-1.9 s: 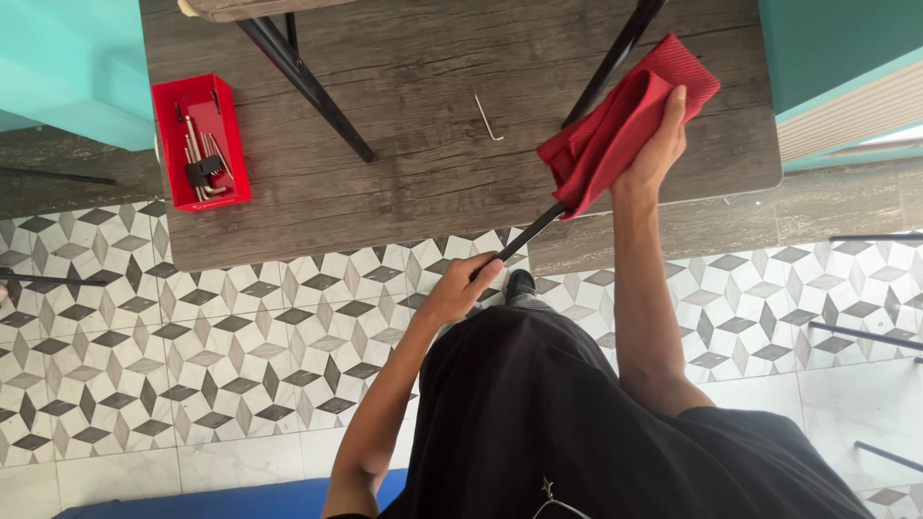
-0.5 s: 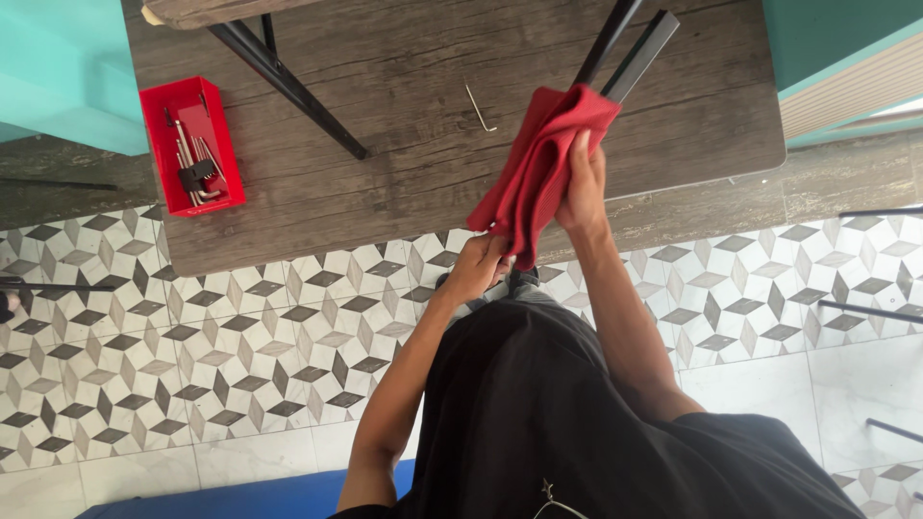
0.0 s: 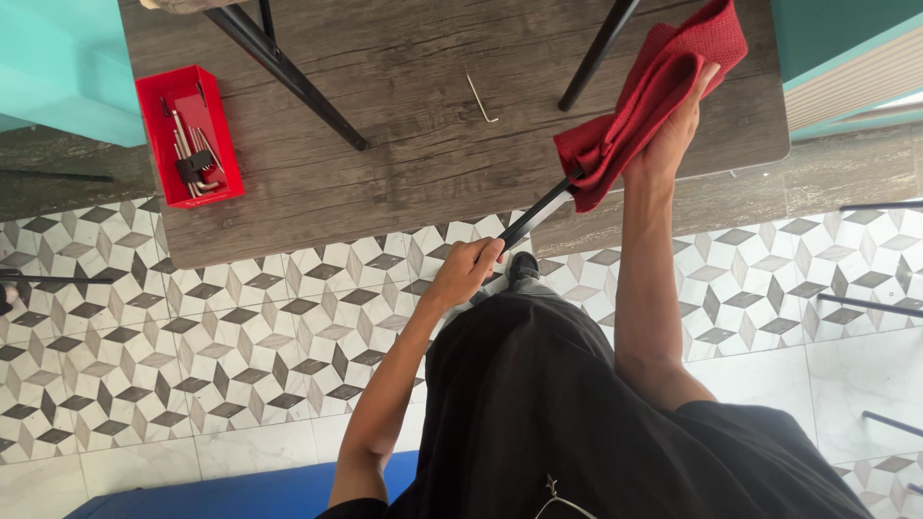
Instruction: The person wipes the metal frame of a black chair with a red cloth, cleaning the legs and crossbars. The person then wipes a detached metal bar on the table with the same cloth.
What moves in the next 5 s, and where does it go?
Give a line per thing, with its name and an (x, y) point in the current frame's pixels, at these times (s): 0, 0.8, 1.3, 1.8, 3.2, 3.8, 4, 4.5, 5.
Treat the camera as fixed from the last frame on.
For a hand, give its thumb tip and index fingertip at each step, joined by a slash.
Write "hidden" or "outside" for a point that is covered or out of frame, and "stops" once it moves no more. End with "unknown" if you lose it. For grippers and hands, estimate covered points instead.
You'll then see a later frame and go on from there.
red cloth: (649, 104) (596, 114) (669, 71) (604, 111) (550, 143) (649, 99) (581, 134) (617, 109) (576, 135)
black metal bar: (598, 156) (594, 128) (602, 134) (594, 137) (583, 124) (600, 171) (588, 157) (582, 167) (597, 139)
left hand: (499, 243)/(500, 268) (509, 217)/(516, 242) (493, 229)/(493, 253) (513, 218)/(512, 245) (515, 222)/(510, 222) (504, 245)/(503, 253) (513, 234)/(511, 240) (507, 238)/(503, 233) (520, 234)/(519, 228)
right hand: (717, 74)/(669, 62) (654, 67)/(599, 67) (729, 26)/(691, 22) (664, 79)/(623, 68) (588, 108)/(567, 102) (702, 65)/(670, 55) (625, 100)/(601, 94) (668, 77)/(639, 72) (626, 101)/(605, 94)

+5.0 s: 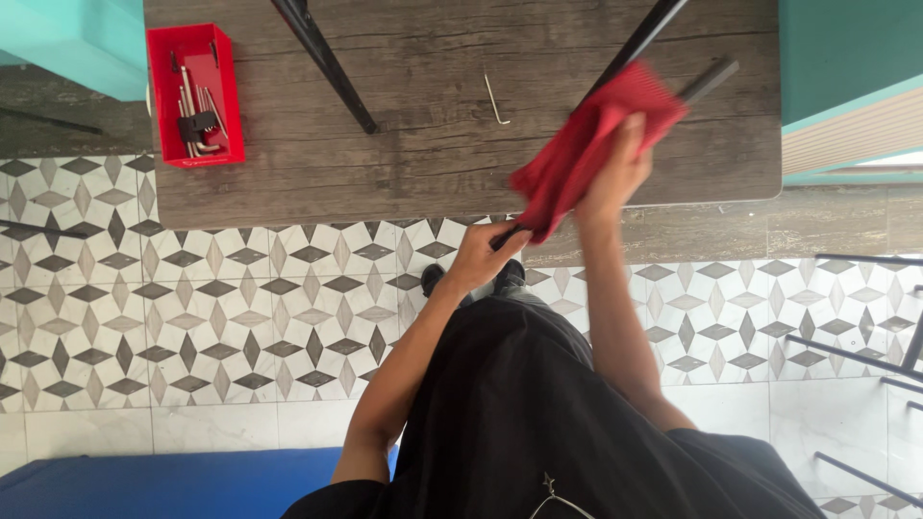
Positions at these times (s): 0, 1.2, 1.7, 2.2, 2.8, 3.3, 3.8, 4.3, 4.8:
red cloth: (591, 147) (576, 150) (651, 100) (558, 145) (515, 184) (597, 161) (579, 167) (636, 138) (559, 190)
black metal bar: (609, 154) (606, 146) (598, 155) (576, 144) (495, 186) (512, 179) (535, 180) (537, 182) (553, 196)
left hand: (525, 238)/(523, 232) (516, 229)/(508, 207) (490, 237)/(479, 217) (514, 238)/(504, 213) (437, 159)/(443, 139) (439, 208)/(407, 193) (468, 210)/(439, 203) (443, 223)/(421, 228) (482, 234)/(464, 232)
right hand: (644, 120)/(623, 112) (628, 125)/(603, 114) (731, 67)/(695, 51) (600, 120)/(581, 114) (482, 194)/(494, 156) (541, 174)/(551, 154) (523, 177)/(532, 168) (576, 150)/(589, 144) (512, 210)/(518, 206)

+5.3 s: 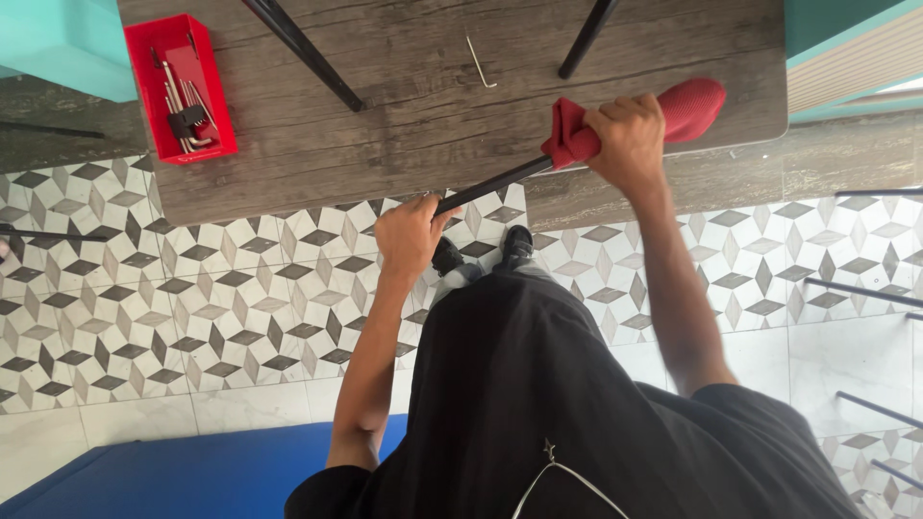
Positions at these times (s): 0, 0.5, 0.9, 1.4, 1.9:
red cloth: (635, 123) (598, 177) (652, 150) (574, 150) (684, 120)
black metal bar: (545, 164) (544, 190) (549, 186) (542, 162) (566, 159)
left hand: (460, 211)/(435, 209) (468, 216)/(458, 201) (439, 225)/(429, 214) (450, 191)/(444, 172) (462, 202)/(446, 191)
right hand: (581, 136)/(590, 127) (555, 180)/(555, 171) (600, 157)/(605, 152) (529, 157)/(524, 150) (630, 119)/(626, 122)

